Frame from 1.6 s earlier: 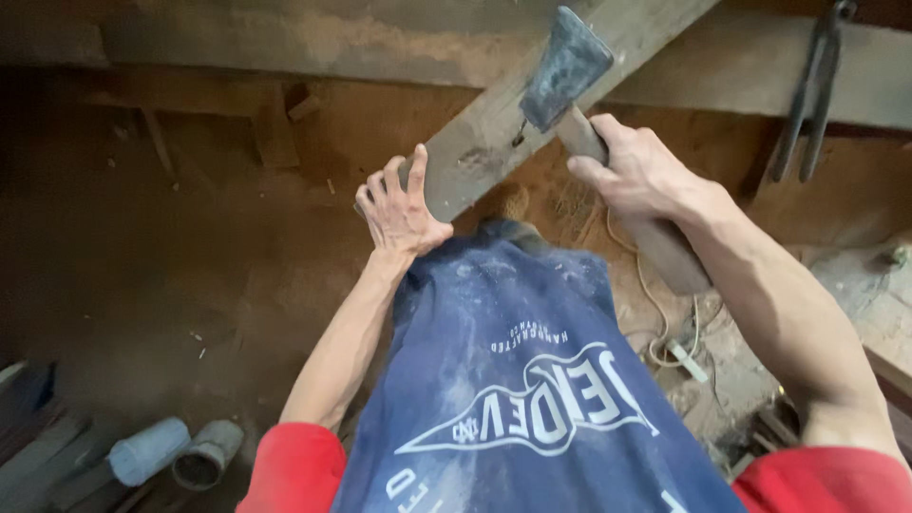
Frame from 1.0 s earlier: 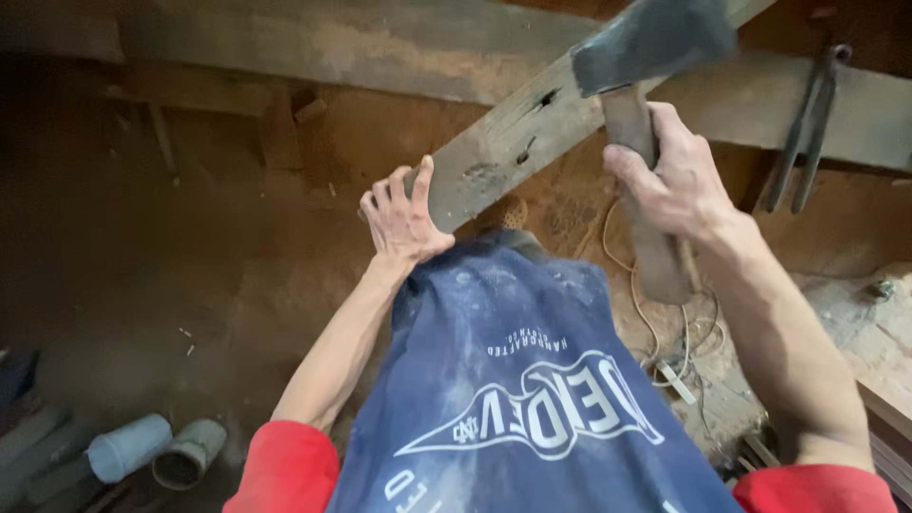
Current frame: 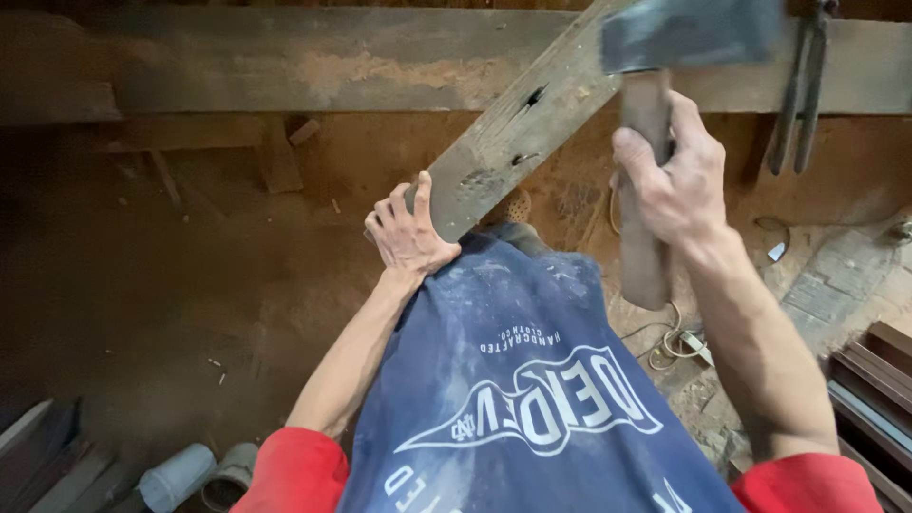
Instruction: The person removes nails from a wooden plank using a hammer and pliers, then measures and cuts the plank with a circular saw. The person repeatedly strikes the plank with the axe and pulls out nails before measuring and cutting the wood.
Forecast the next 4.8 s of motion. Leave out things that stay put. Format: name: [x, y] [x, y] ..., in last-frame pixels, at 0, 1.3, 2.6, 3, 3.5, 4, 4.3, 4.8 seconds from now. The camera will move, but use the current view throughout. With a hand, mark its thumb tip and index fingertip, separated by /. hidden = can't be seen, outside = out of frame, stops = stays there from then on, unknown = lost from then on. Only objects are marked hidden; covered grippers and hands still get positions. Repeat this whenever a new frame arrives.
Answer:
axe with wooden handle: [653, 128] [620, 179] [562, 203] [625, 187] [623, 179] [577, 189] [570, 198] [633, 262]
short weathered wooden plank: [556, 93] [568, 90] [562, 94] [560, 95] [566, 91] [569, 89] [558, 78] [533, 87]
left hand: [449, 246]/[424, 176] [448, 245]/[426, 174] [445, 249]/[423, 178] [444, 249]/[422, 179] [448, 248]/[424, 179] [445, 247]/[424, 178] [444, 248]/[421, 174] [460, 247]/[467, 201]
right hand: [612, 150]/[642, 109] [594, 193]/[613, 162] [554, 202]/[566, 170] [575, 205]/[592, 178] [582, 205]/[602, 180] [561, 207]/[579, 170] [558, 220]/[572, 188] [616, 254]/[631, 250]

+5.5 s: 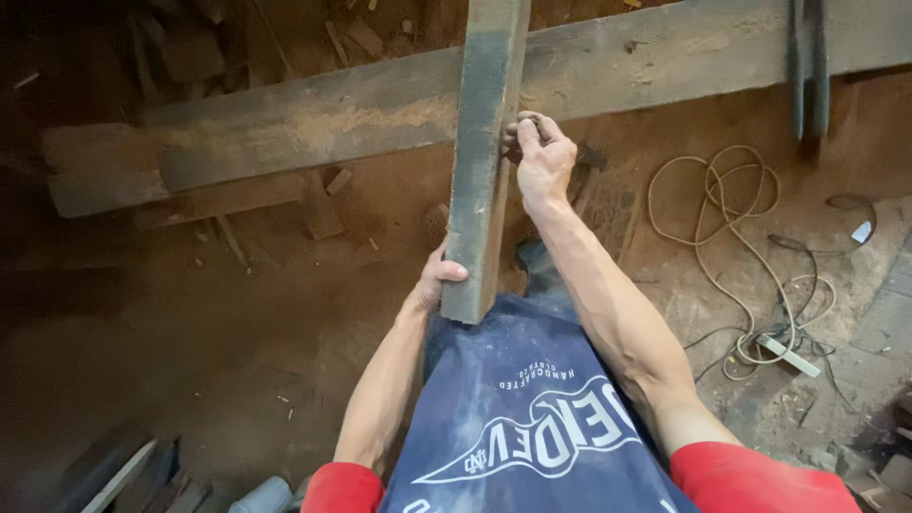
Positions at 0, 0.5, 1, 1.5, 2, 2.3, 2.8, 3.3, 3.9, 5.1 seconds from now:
short weathered wooden plank: [489, 93] [460, 95] [420, 82] [427, 105] [434, 116] [432, 117] [420, 113] [426, 112] [429, 111] [427, 103]
long rusty nail: [516, 131] [500, 140] [509, 139] [510, 164] [513, 166] [519, 160] [502, 174] [520, 156] [518, 146] [540, 159]
left hand: [465, 273]/[479, 229] [498, 289]/[507, 258] [489, 220]/[484, 198] [493, 174]/[539, 101] [488, 181]/[532, 104] [492, 180]/[532, 105] [491, 182]/[535, 110] [489, 184]/[536, 110] [494, 179]/[526, 105] [494, 178]/[538, 97]
right hand: [526, 122]/[521, 116] [505, 124]/[500, 121] [510, 143]/[513, 141] [519, 159]/[520, 155] [516, 169]/[522, 164] [514, 160]/[522, 157] [510, 167]/[515, 167] [516, 164]/[521, 166] [517, 157]/[528, 160] [535, 157]/[538, 155]

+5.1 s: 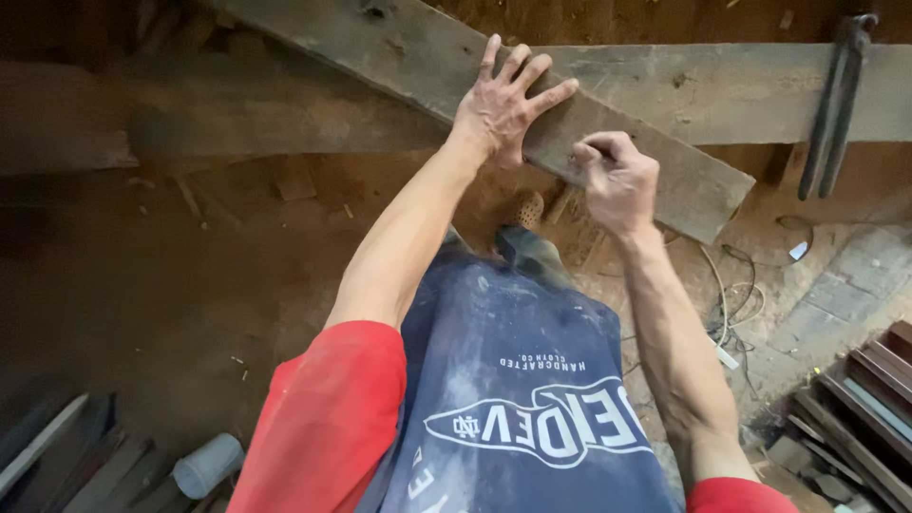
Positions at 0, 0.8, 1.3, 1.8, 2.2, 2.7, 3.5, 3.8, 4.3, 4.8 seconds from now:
short weathered wooden plank: [449, 71] [444, 70] [454, 96] [451, 89] [451, 84] [416, 77] [478, 36] [498, 75] [540, 91] [568, 110]
long metal pincers: [836, 103] [836, 103] [836, 103] [836, 103] [836, 103] [836, 103] [836, 103] [836, 103] [836, 103] [890, 99]
long rusty nail: [579, 151] [570, 161] [575, 174] [548, 171] [668, 175] hidden hidden hidden hidden hidden
left hand: [509, 163]/[573, 82] [503, 162]/[565, 86] [501, 166]/[560, 94] [507, 171]/[564, 92] [505, 162]/[561, 78] [525, 183]/[508, 141] [469, 234]/[426, 198] [409, 226]/[400, 191] [402, 198]/[417, 177] [545, 172]/[566, 85]
right hand: [571, 149]/[574, 146] [574, 173]/[580, 172] [573, 163]/[575, 159] [579, 151]/[579, 151] [707, 122]/[692, 126] [613, 132]/[653, 91] [528, 223]/[530, 218] [577, 93]/[592, 74] [615, 87]/[666, 69] [747, 158]/[805, 123]

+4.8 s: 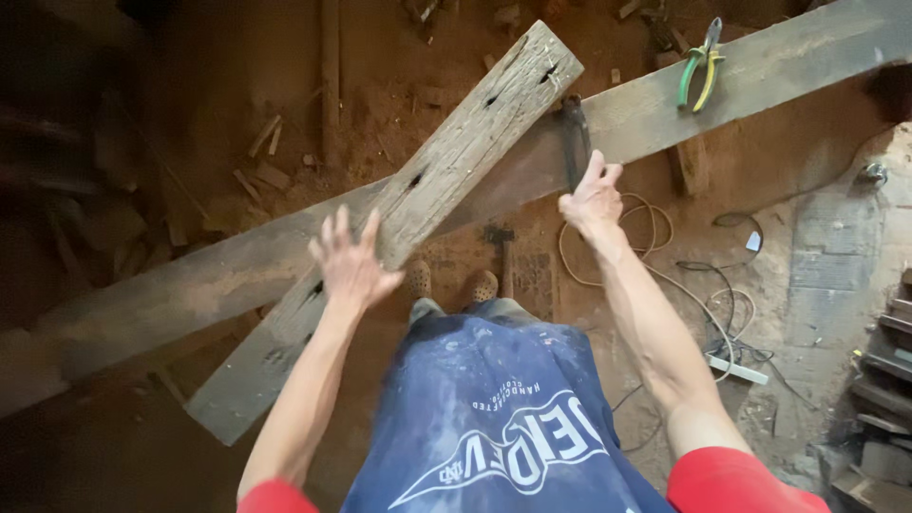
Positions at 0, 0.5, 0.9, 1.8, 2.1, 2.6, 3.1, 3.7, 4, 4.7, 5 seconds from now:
short weathered wooden plank: [392, 228] [430, 235] [436, 228] [438, 228] [442, 225] [432, 238] [412, 220] [433, 222] [416, 206] [471, 192] [596, 195]
long metal pincers: [577, 143] [626, 217] [632, 127] [623, 136] [644, 141] [618, 130] [597, 119] [541, 217] [524, 221] [538, 222] [595, 249]
left hand: [402, 279]/[375, 214] [428, 277]/[442, 205] [433, 274]/[445, 208] [438, 269]/[448, 202] [438, 269]/[447, 202] [436, 270]/[443, 203] [426, 267]/[429, 203] [389, 285]/[412, 215] [367, 249]/[382, 200] [423, 245]/[407, 178] [531, 246]/[518, 177]
right hand: [571, 198]/[601, 154] [622, 247]/[628, 226] [626, 175]/[632, 164] [626, 188]/[635, 169] [629, 179]/[630, 178] [617, 185]/[629, 171] [602, 174]/[613, 158] [539, 260]/[551, 247] [523, 264]/[537, 251] [532, 262]/[552, 250] [594, 283]/[609, 276]

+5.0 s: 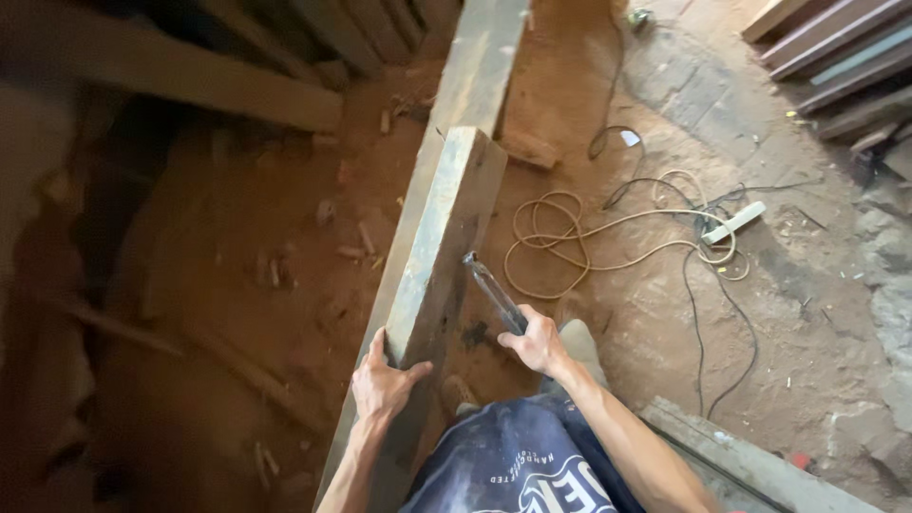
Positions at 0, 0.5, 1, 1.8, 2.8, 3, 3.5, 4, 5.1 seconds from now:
short weathered wooden plank: [419, 313] [468, 199] [471, 52] outside stops
long metal pincers: [494, 294] [584, 208] [595, 104] [603, 20] outside stops
yellow and black tape measure: [640, 20] [640, 20] [640, 20] [640, 20] outside outside outside outside outside
left hand: [429, 367]/[378, 328] [513, 196]/[468, 150] [498, 24]/outside outside outside outside outside outside outside
right hand: [502, 337]/[511, 315] [610, 219]/[618, 206] [634, 77]/[639, 70] outside outside outside outside outside outside

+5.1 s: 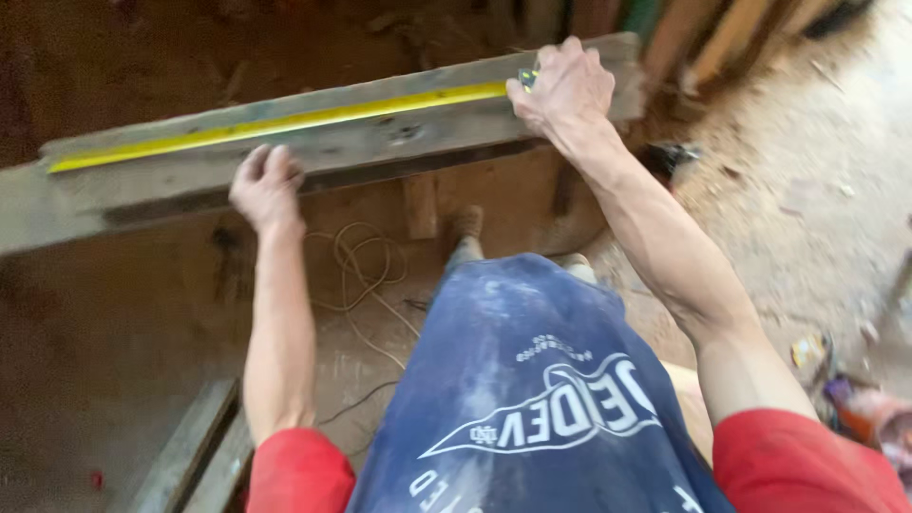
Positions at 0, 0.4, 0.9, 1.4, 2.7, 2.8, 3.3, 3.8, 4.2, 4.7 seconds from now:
short weathered wooden plank: [356, 135] [356, 135] [356, 135] [356, 135] [356, 135] [356, 135] [356, 135] [395, 126] [408, 111] [415, 82]
yellow and black tape measure: [530, 80] [625, 75] [576, 170] [573, 279] [525, 205] [525, 205] [525, 205] [525, 205] [525, 205] hidden
red and grey circular saw: [667, 160] [667, 160] [667, 160] [667, 160] [802, 118] [805, 123] outside outside outside [864, 216]
left hand: [283, 154]/[271, 149] [289, 171]/[279, 168] [354, 178]/[365, 169] [560, 245]/[565, 245] [663, 220]/[652, 216] [658, 226]/[646, 222] [649, 209]/[648, 204] [515, 170]/[539, 47] [509, 164]/[535, 54] [508, 146]/[534, 41]
right hand: [518, 85]/[552, 71] [604, 85]/[641, 72] [552, 174]/[578, 175] [576, 267]/[579, 273] [655, 185]/[652, 188] [658, 195]/[658, 197] [739, 251]/[735, 253] [722, 273]/[714, 271] [695, 316]/[710, 292] [656, 245]/[669, 210]

